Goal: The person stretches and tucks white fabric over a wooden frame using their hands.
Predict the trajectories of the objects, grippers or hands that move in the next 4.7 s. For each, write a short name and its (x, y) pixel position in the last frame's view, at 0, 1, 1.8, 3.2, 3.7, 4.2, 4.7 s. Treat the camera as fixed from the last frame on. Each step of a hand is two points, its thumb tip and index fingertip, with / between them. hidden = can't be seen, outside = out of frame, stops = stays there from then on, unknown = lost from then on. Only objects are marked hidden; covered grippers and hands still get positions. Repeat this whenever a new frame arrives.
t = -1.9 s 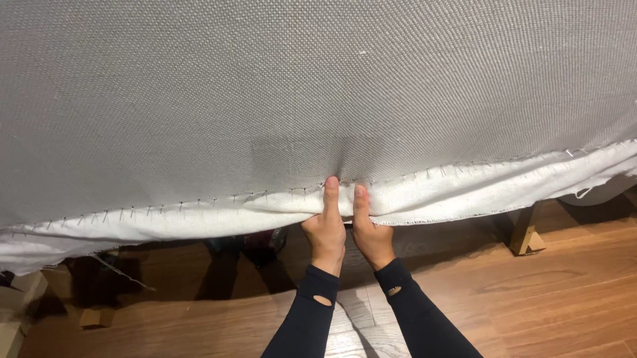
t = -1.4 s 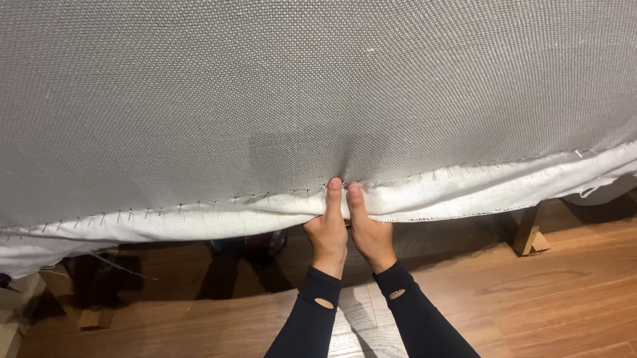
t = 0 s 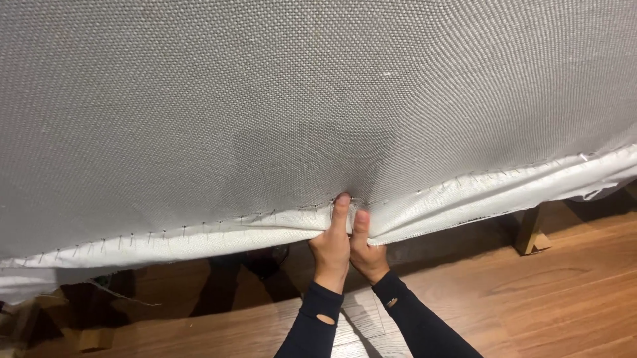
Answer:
white woven fabric: (336, 131) (333, 125) (324, 131) (319, 136) (322, 135) stops
left hand: (345, 201)/(337, 192) (359, 204)/(357, 194) (359, 202)/(352, 190) (349, 200)/(345, 190) (347, 197)/(345, 188) (348, 198)/(349, 191) (351, 199)/(352, 193)
right hand: (358, 219)/(347, 210) (352, 228)/(356, 208) (382, 218)/(386, 202) (356, 204)/(359, 195) (354, 201)/(358, 192) (354, 202)/(357, 194) (354, 201)/(360, 205)

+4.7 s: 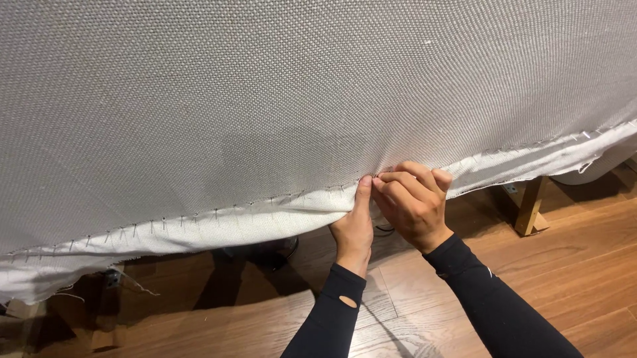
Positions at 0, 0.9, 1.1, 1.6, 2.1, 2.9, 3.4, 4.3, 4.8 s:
white woven fabric: (362, 113) (347, 124) (342, 120) (335, 125) (335, 125) (335, 125) (335, 125) (345, 120) (344, 115)
left hand: (367, 182)/(365, 176) (358, 195)/(353, 183) (346, 199)/(343, 194) (382, 233)/(383, 235) (354, 203)/(351, 179) (333, 208)/(342, 173) (356, 197)/(362, 180) (374, 185)/(370, 181) (379, 181)/(372, 178)
right hand: (372, 183)/(379, 187) (386, 196)/(393, 184) (417, 191)/(424, 184) (372, 201)/(372, 177) (398, 203)/(404, 181) (365, 197)/(361, 177) (372, 227)/(384, 225) (390, 190)/(383, 182) (391, 171)/(373, 176)

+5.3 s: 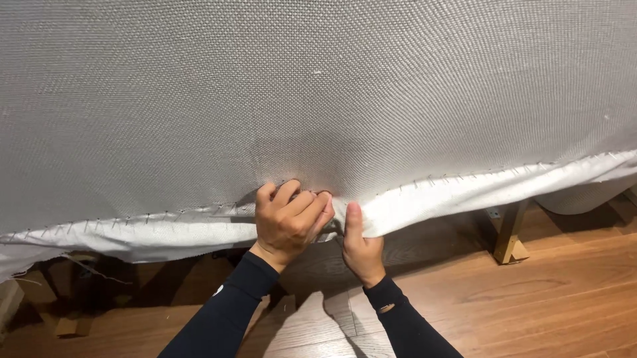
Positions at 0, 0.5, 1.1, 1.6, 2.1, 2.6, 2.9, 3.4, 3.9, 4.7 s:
white woven fabric: (289, 131) (290, 138) (283, 137) (280, 133) (281, 133) (285, 137) (287, 132) (275, 134) (271, 132) (270, 131)
left hand: (329, 198)/(324, 197) (328, 196)/(319, 202) (339, 207)/(336, 193) (336, 205)/(334, 194) (337, 204)/(335, 193) (341, 205)/(339, 195) (341, 199)/(337, 187) (345, 201)/(342, 192) (348, 198)/(344, 192) (352, 194)/(348, 188)
right hand: (351, 210)/(341, 217) (347, 218)/(339, 228) (343, 211)/(330, 212) (348, 207)/(344, 209) (357, 201)/(342, 200) (355, 217)/(345, 220) (354, 208)/(344, 210) (346, 208)/(337, 197) (364, 194)/(351, 197) (363, 217)/(358, 213)

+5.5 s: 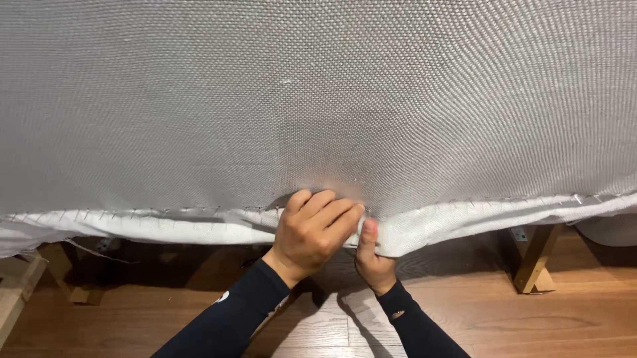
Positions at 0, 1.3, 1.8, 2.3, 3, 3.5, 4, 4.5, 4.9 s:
left hand: (356, 214)/(359, 204) (363, 219)/(361, 211) (356, 222)/(356, 214) (358, 223)/(353, 218) (360, 218)/(355, 214) (357, 218)/(351, 217) (359, 222)/(354, 217) stops
right hand: (364, 227)/(355, 229) (387, 214)/(388, 199) (376, 217)/(372, 210) (377, 203)/(359, 212) (399, 210)/(382, 204) (393, 232)/(378, 221) (381, 203)/(371, 195) (383, 208)/(362, 213) (383, 220)/(369, 217)

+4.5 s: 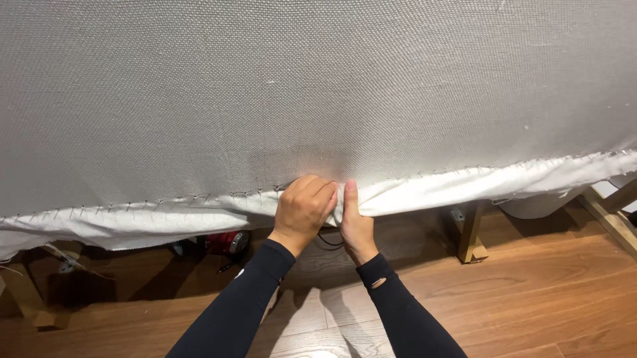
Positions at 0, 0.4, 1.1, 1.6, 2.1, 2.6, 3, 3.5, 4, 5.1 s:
left hand: (336, 190)/(332, 188) (340, 190)/(335, 188) (342, 195)/(336, 192) (345, 190)/(339, 187) (344, 187)/(338, 185) (345, 186)/(339, 183) (345, 184)/(338, 187) (349, 188)/(345, 179) (349, 187)/(346, 178) (350, 181)/(347, 175)
right hand: (353, 185)/(337, 192) (354, 195)/(343, 196) (354, 198)/(341, 201) (354, 195)/(336, 200) (353, 196)/(335, 202) (353, 194)/(334, 197) (352, 188)/(333, 195) (354, 187)/(333, 198) (351, 183)/(331, 191) (365, 183)/(351, 188)

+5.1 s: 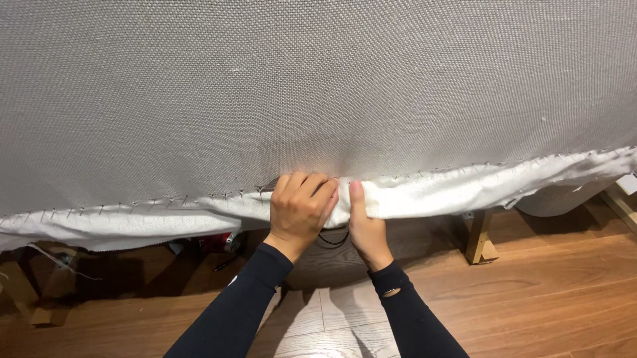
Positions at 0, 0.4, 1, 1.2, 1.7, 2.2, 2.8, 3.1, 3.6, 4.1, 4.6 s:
left hand: (337, 189)/(334, 181) (339, 188)/(335, 182) (345, 222)/(333, 233) (333, 219)/(325, 212) (348, 191)/(354, 186) (341, 193)/(344, 188) stops
right hand: (357, 189)/(342, 194) (354, 202)/(343, 215) (351, 204)/(346, 202) (351, 203)/(342, 201) (355, 203)/(346, 194) (351, 204)/(342, 198) (348, 204)/(338, 200) stops

